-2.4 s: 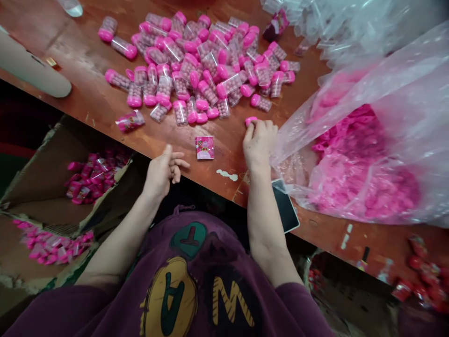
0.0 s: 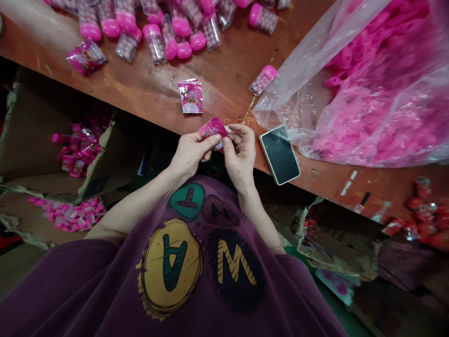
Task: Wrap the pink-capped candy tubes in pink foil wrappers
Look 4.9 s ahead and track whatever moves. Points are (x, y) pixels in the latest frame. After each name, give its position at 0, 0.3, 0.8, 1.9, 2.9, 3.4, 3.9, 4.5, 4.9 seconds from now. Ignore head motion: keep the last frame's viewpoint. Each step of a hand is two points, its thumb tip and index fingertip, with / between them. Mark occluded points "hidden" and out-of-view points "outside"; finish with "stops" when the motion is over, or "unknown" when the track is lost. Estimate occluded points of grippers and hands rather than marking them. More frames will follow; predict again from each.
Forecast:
pink-capped candy tube: (236, 137) (240, 132) (239, 137) (228, 148) (233, 150) (231, 153) (234, 152) (227, 157) (238, 158)
left hand: (225, 132)/(213, 147) (217, 134)/(209, 149) (212, 119)/(205, 135) (218, 120)/(212, 141) (220, 123)/(216, 140) (217, 120)/(212, 140) (220, 124)/(216, 142) (225, 132)/(220, 148) (221, 130)/(215, 143)
right hand: (223, 134)/(229, 127) (218, 139)/(215, 133) (234, 138)/(243, 125) (220, 149)/(233, 137) (225, 156)/(238, 140) (226, 157)/(238, 143) (225, 157)/(240, 144) (223, 158)/(231, 147) (237, 156)/(240, 146)

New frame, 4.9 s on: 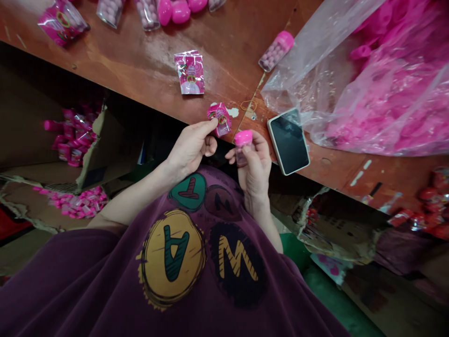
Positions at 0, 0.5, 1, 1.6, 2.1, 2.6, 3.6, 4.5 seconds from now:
pink-capped candy tube: (243, 146) (234, 146) (240, 144) (247, 141) (238, 139) (230, 142) (157, 85) (84, 35)
pink foil wrapper: (220, 119) (225, 120) (228, 123) (224, 121) (226, 117) (218, 118) (154, 83) (82, 36)
left hand: (224, 114)/(217, 129) (224, 121)/(225, 132) (230, 122)/(224, 136) (224, 113)/(217, 132) (229, 112)/(224, 134) (239, 123)/(225, 140) (163, 78)/(173, 107) (202, 95)/(202, 108)
right hand: (242, 143)/(245, 132) (228, 152)/(236, 132) unknown

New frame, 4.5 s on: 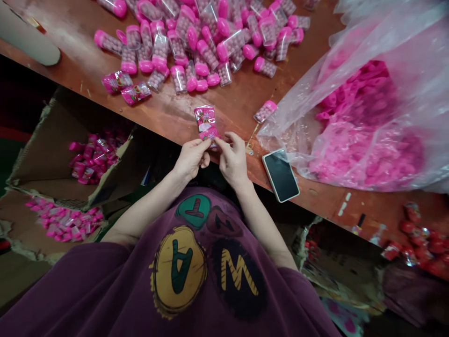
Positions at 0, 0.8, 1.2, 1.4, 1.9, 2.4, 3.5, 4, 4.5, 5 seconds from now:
pink-capped candy tube: (265, 111) (265, 114) (255, 115) (245, 143) (239, 162) (237, 166) (234, 169) (233, 170) (231, 164) (232, 165)
pink foil wrapper: (210, 137) (216, 144) (211, 137) (213, 136) (224, 146) (226, 148) (224, 154) (229, 153) (227, 147) (226, 150)
left hand: (214, 137)/(213, 146) (223, 144)/(214, 154) (217, 134)/(206, 146) (216, 132)/(208, 142) (230, 142)/(224, 154) (234, 148)/(223, 165) (233, 147)/(224, 165) (240, 157)/(230, 170) (238, 155)/(228, 171) (237, 153)/(229, 167)
right hand: (222, 148)/(215, 137) (243, 123)/(241, 122) (248, 116)/(248, 110) (251, 137)/(243, 137) (241, 163)/(239, 153) (242, 165)/(238, 155) (236, 169)/(239, 158) (231, 171)/(239, 156) (235, 171)/(235, 159) (236, 170)/(233, 159)

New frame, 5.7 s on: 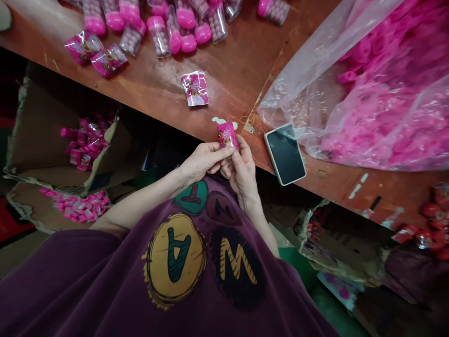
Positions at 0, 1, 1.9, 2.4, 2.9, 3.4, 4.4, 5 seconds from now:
pink-capped candy tube: (229, 140) (123, 75) stops
pink-capped candy tube: (274, 9) (274, 9) (274, 9) (274, 9) (273, 5) (248, 87) (232, 142) (224, 144)
pink foil wrapper: (227, 136) (122, 75) stops
pink foil wrapper: hidden (198, 84) (213, 105) (217, 109) (187, 98) (198, 106) (206, 121) (212, 123)
left hand: (236, 144)/(227, 157) (176, 90)/(186, 115) (215, 111)/(209, 125) (224, 108)/(214, 125) (190, 95)/(182, 112) (200, 101)/(193, 117) (208, 118)/(203, 128) (216, 117)/(212, 135)
right hand: (233, 147)/(234, 136) (198, 103)/(195, 95) (217, 113)/(225, 98) (223, 111)/(222, 103) outside (241, 91)/(250, 71) (231, 143)/(233, 146) (224, 144)/(227, 148)

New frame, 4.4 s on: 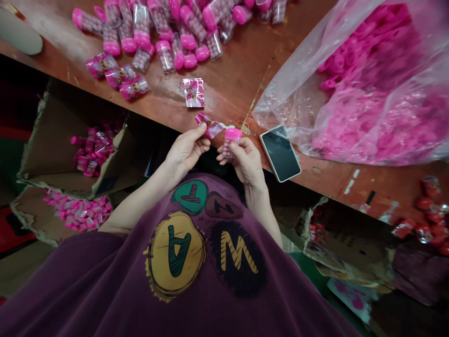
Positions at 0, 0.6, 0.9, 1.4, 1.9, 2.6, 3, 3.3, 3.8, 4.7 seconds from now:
pink-capped candy tube: (231, 142) (224, 145) (224, 146) (221, 146) (222, 145) (220, 144) (220, 146) (222, 144) (223, 147) hidden
pink foil wrapper: (207, 124) (213, 126) (217, 123) (213, 125) (214, 127) (213, 128) (214, 131) (215, 129) (215, 133) (213, 139)
left hand: (209, 122)/(205, 130) (215, 120)/(213, 136) (223, 125)/(218, 139) (227, 132)/(225, 138) (227, 131)/(220, 146) (225, 130)/(219, 145) (225, 133)/(220, 148) (226, 133)/(222, 145) (227, 136)/(222, 150) (221, 135)/(215, 150)
right hand: (230, 141)/(232, 145) (224, 143)/(227, 148) (222, 144)/(226, 149) (225, 143)/(223, 151) (221, 145)/(223, 149) (220, 147)/(226, 135) (220, 146)/(224, 135) (220, 147)/(225, 135) (222, 148)/(227, 133) (214, 137)/(214, 137)

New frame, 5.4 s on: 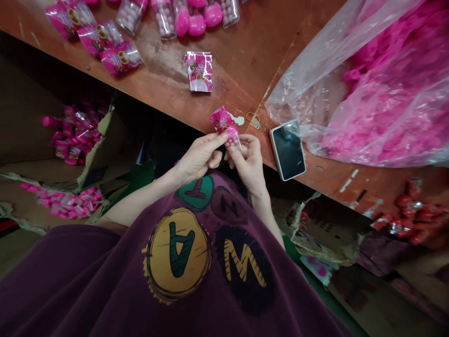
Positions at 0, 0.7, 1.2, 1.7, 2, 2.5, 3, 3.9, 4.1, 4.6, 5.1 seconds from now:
pink-capped candy tube: (233, 139) (232, 140) (229, 139) (225, 126) (142, 66) (139, 71) stops
pink-capped candy tube: hidden hidden hidden hidden hidden hidden (240, 7) (268, 130) (254, 143) (266, 120) (262, 123)
pink foil wrapper: (222, 121) (226, 123) (227, 132) (223, 123) (138, 61) (137, 69) stops
stack of pink foil wrappers: (199, 72) (199, 72) (199, 72) (199, 72) (199, 72) (199, 72) (201, 75) (227, 117) (228, 116) (236, 117) (233, 116)
left hand: (233, 129)/(229, 143) (239, 129)/(231, 147) (241, 133)/(232, 149) (236, 124)/(224, 142) (158, 65)/(156, 90) (166, 87)/(159, 79) (198, 102)/(210, 84) (224, 134)/(233, 126) (225, 135)/(232, 130) (240, 125)/(235, 116) (244, 119)/(231, 132)
right hand: (228, 144)/(236, 140) (230, 145)/(234, 146) (229, 145)/(235, 142) (221, 137)/(230, 124) (225, 88)/(223, 83) (179, 2)/(179, 18) (224, 13)/(223, 10) (265, 122)/(261, 123) (251, 134)/(253, 136) (250, 115)/(259, 113) (242, 120)/(254, 112)

